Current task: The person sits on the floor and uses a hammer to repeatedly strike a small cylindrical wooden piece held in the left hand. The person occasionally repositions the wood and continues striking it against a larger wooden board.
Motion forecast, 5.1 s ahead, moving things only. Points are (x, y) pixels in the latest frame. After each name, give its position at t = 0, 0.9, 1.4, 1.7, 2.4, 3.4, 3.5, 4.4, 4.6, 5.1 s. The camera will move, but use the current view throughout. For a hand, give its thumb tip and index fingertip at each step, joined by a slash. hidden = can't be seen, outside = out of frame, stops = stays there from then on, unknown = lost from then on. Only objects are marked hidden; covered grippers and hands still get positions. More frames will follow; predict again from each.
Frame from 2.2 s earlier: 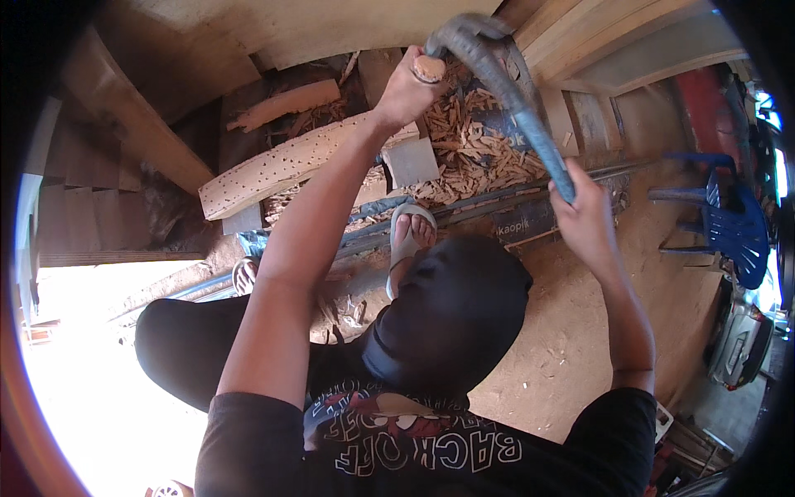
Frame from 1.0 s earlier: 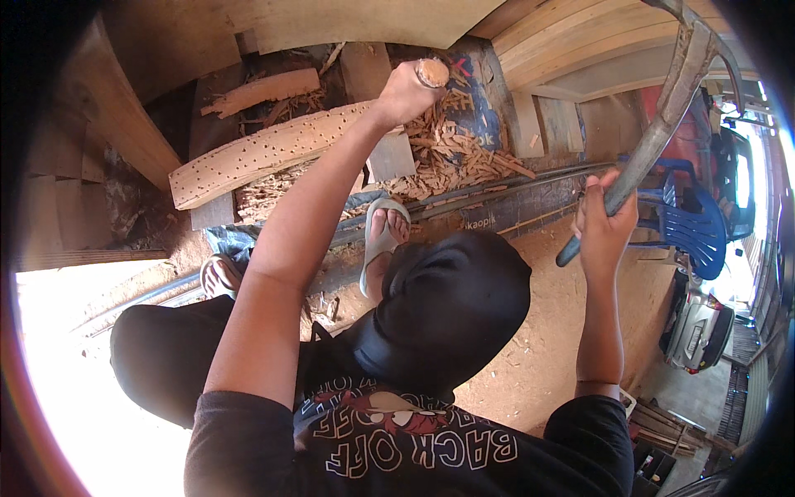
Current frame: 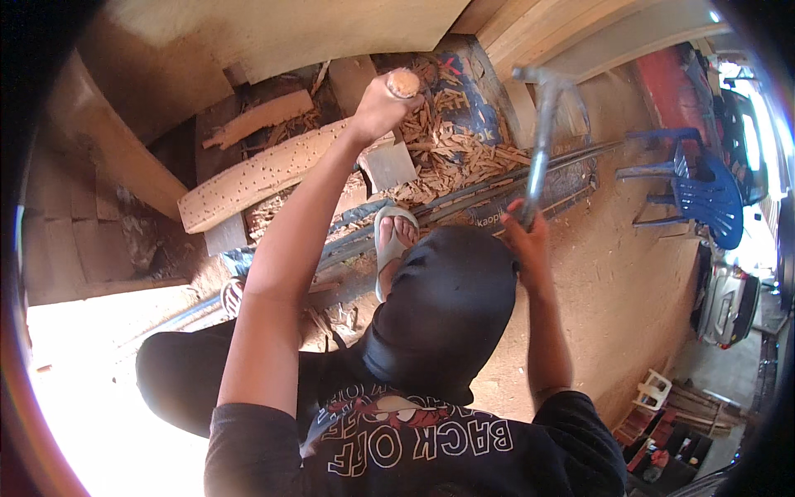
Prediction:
claw hammer with blue handle: (542, 152) (460, 197) hidden hidden hidden (449, 183) (449, 183) hidden hidden hidden
chisel with round wooden handle: (401, 86) (398, 90) (416, 91) (415, 90) (427, 103) (489, 87) (452, 107) (434, 115) (429, 111) (426, 115)
left hand: (423, 98)/(415, 97) (285, 141)/(277, 129) (286, 142)/(276, 129) (286, 142)/(277, 132) (284, 148)/(274, 144) (285, 145)/(275, 139) (282, 145)/(272, 143) (308, 127)/(297, 110) (348, 124)/(337, 112) (364, 159)/(351, 124)
right hand: (505, 219)/(512, 215) (467, 234)/(467, 222) (375, 91)/(405, 68) (378, 87)/(386, 88) (407, 83)/(426, 81) (498, 61)/(504, 61) (454, 79)/(466, 78) (419, 99)/(431, 100) (409, 99)/(423, 101) (409, 102)/(422, 103)

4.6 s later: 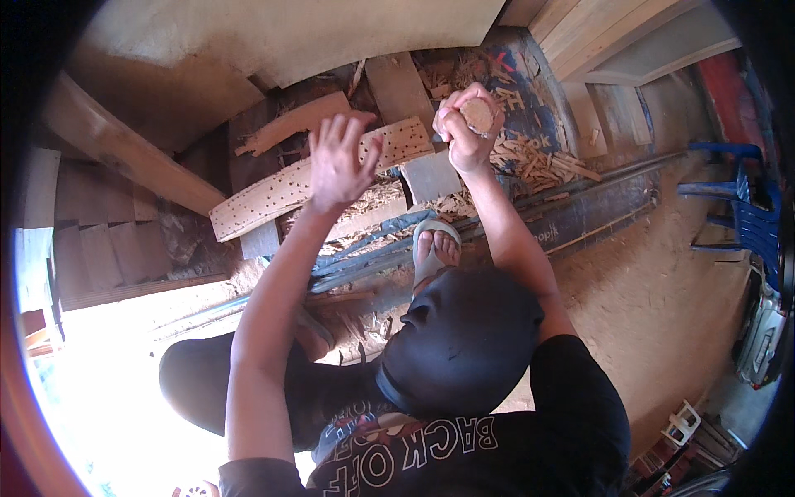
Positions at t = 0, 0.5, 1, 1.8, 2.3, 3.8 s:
claw hammer with blue handle: hidden hidden hidden (509, 216) (565, 182) (545, 176)
chisel with round wooden handle: (472, 119) (474, 121) (428, 92) (440, 103) (444, 106) (440, 114)
left hand: (377, 137)/(366, 123) (400, 171)/(385, 133) (455, 102)/(449, 95) (459, 106)/(448, 106) (468, 109)/(463, 103) (473, 108)/(468, 101)
right hand: (442, 110)/(458, 113) (442, 114)/(457, 115) (428, 153)/(450, 105) (498, 245)/(494, 240) (553, 226)/(549, 213) (547, 231)/(551, 231)

